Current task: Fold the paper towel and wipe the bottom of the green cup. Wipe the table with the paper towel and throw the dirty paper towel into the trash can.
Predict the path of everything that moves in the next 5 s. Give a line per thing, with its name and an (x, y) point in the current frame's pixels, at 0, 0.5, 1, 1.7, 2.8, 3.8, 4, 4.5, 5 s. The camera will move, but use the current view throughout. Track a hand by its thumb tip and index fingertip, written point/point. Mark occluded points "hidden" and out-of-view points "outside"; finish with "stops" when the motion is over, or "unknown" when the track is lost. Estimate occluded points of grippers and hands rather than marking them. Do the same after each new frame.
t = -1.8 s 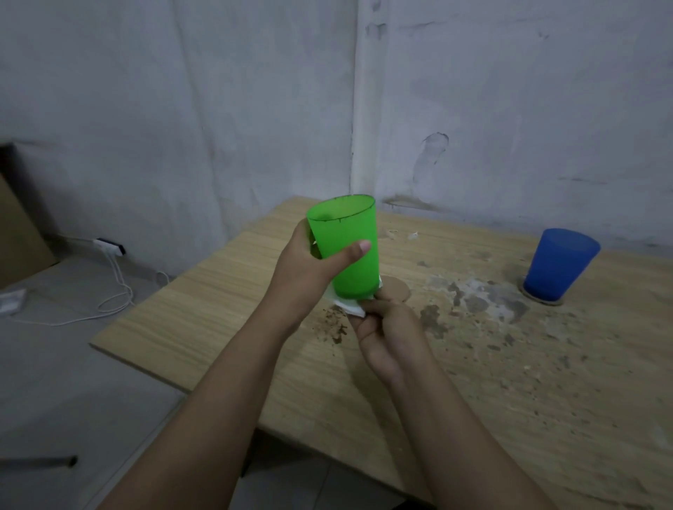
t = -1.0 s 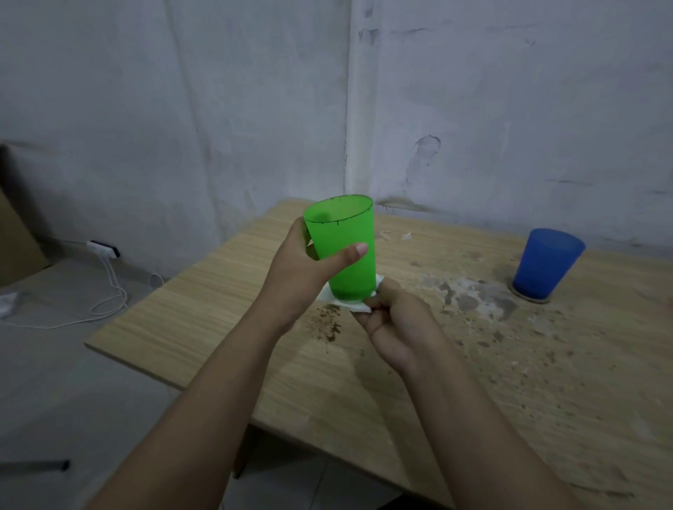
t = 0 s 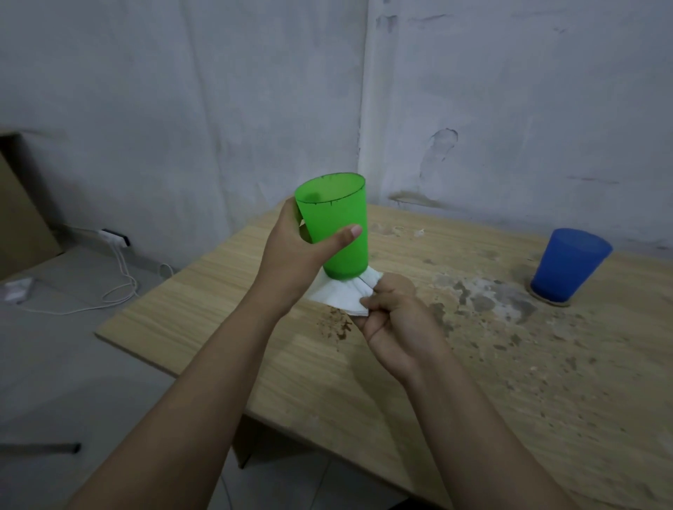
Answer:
green plastic cup: (336, 226) (320, 245) (312, 257) stops
white paper towel: (345, 291) (369, 295) (369, 298) (357, 306) (367, 321) (327, 302) (340, 308) (341, 311) (338, 314)
left hand: (356, 227)/(328, 197) (338, 248)/(313, 220) (330, 269)/(294, 234) (336, 305)/(344, 294) (350, 305)/(355, 288) (303, 318)/(305, 292) (303, 318)/(305, 293) (300, 317)/(303, 294) (318, 334)/(308, 299)
right hand: (354, 301)/(341, 267) (386, 307)/(371, 282) (385, 308)/(370, 284) (369, 305)/(350, 292) (367, 316)/(366, 310) (337, 312)/(321, 303) (351, 322)/(341, 315) (348, 322)/(340, 314) (338, 320)/(338, 322)

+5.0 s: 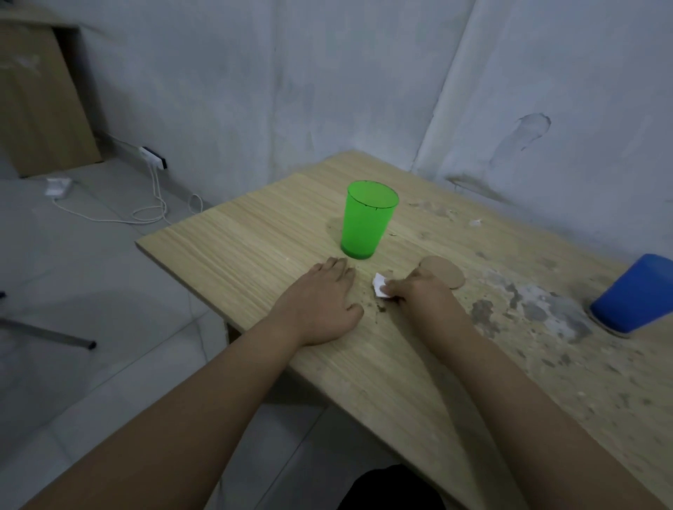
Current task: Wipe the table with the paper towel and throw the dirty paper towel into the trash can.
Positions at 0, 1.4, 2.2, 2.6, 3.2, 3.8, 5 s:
white paper towel: (382, 286) (368, 305) (371, 266) (380, 275) (383, 279) (373, 286) (382, 273)
left hand: (359, 301)/(352, 262) (385, 323)/(353, 256) (386, 322)/(353, 259) (388, 322)/(352, 262) (336, 275)/(366, 258) (364, 273)/(366, 278) (389, 324)/(368, 259)
right hand: (382, 292)/(379, 294) (384, 324)/(375, 321) (377, 271)/(376, 282) (393, 281)/(384, 288) (382, 286)/(380, 275) (370, 288)/(367, 276) (387, 279)/(379, 274)

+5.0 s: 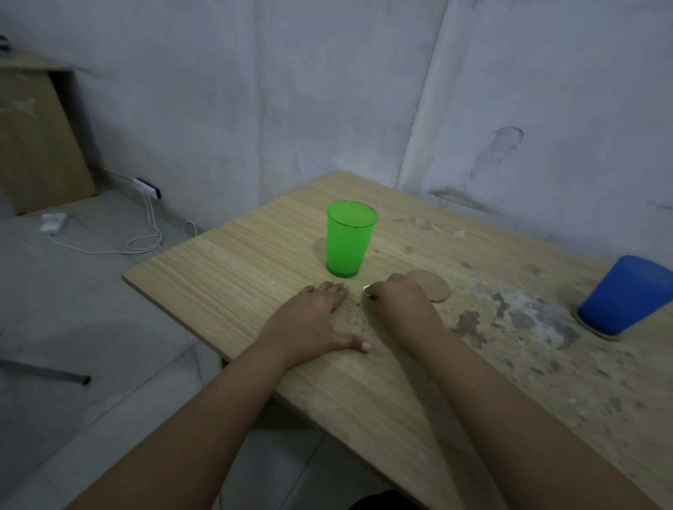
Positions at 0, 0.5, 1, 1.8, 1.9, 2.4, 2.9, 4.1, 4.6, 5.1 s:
white paper towel: (367, 289) (362, 282) (354, 286) (354, 329) (362, 330) (365, 296) (415, 312) hidden outside hidden
left hand: (374, 340)/(352, 277) (378, 341)/(346, 278) (380, 347)/(344, 277) (377, 358)/(343, 278) (378, 358)/(344, 277) (379, 357)/(344, 279) (383, 318)/(412, 296) unknown
right hand: (372, 295)/(365, 290) (367, 286)/(363, 286) (360, 290)/(352, 290) (360, 331)/(357, 341) (366, 337)/(366, 345) (374, 299)/(366, 298) (430, 310)/(418, 299) unknown

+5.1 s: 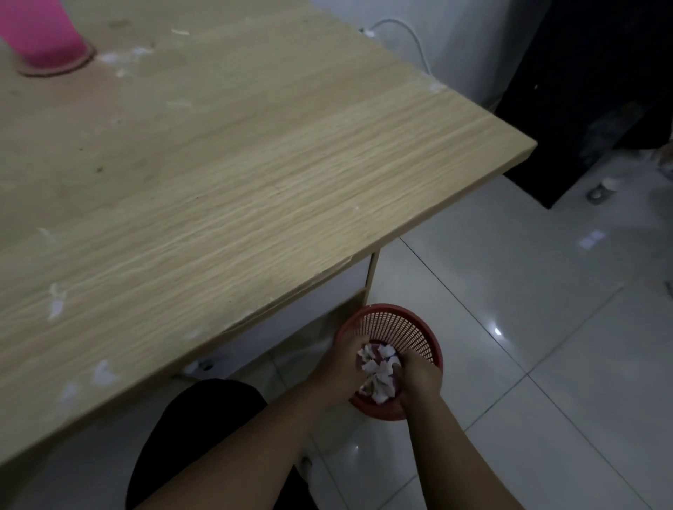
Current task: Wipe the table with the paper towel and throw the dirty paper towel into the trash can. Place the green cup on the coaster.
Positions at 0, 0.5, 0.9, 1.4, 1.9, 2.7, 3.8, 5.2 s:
left hand: (381, 359)/(380, 350) (383, 382)/(389, 332) (215, 509)/(225, 343) unknown
right hand: (401, 357)/(401, 356) (393, 369)/(389, 345) (223, 472)/(208, 400) unknown

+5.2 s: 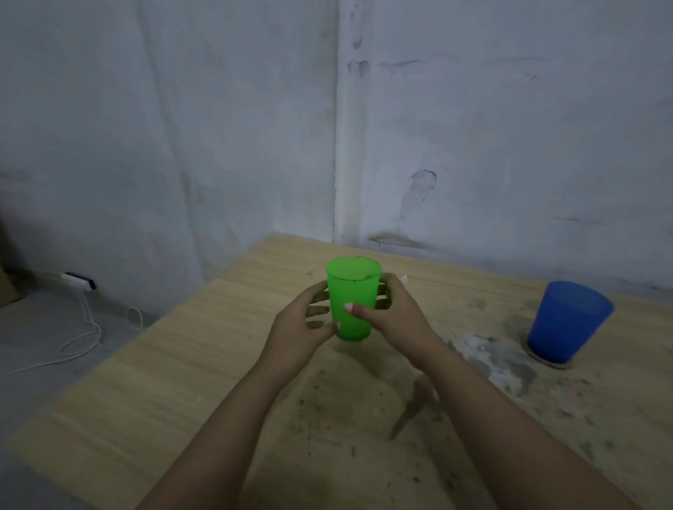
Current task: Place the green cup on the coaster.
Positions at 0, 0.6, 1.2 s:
green plastic cup: (353, 298) (403, 288) (397, 293)
left hand: (338, 324)/(330, 281) (394, 347)/(361, 306) (394, 343)/(371, 306)
right hand: (344, 306)/(365, 280) (394, 293)/(413, 273) (391, 302)/(408, 277)

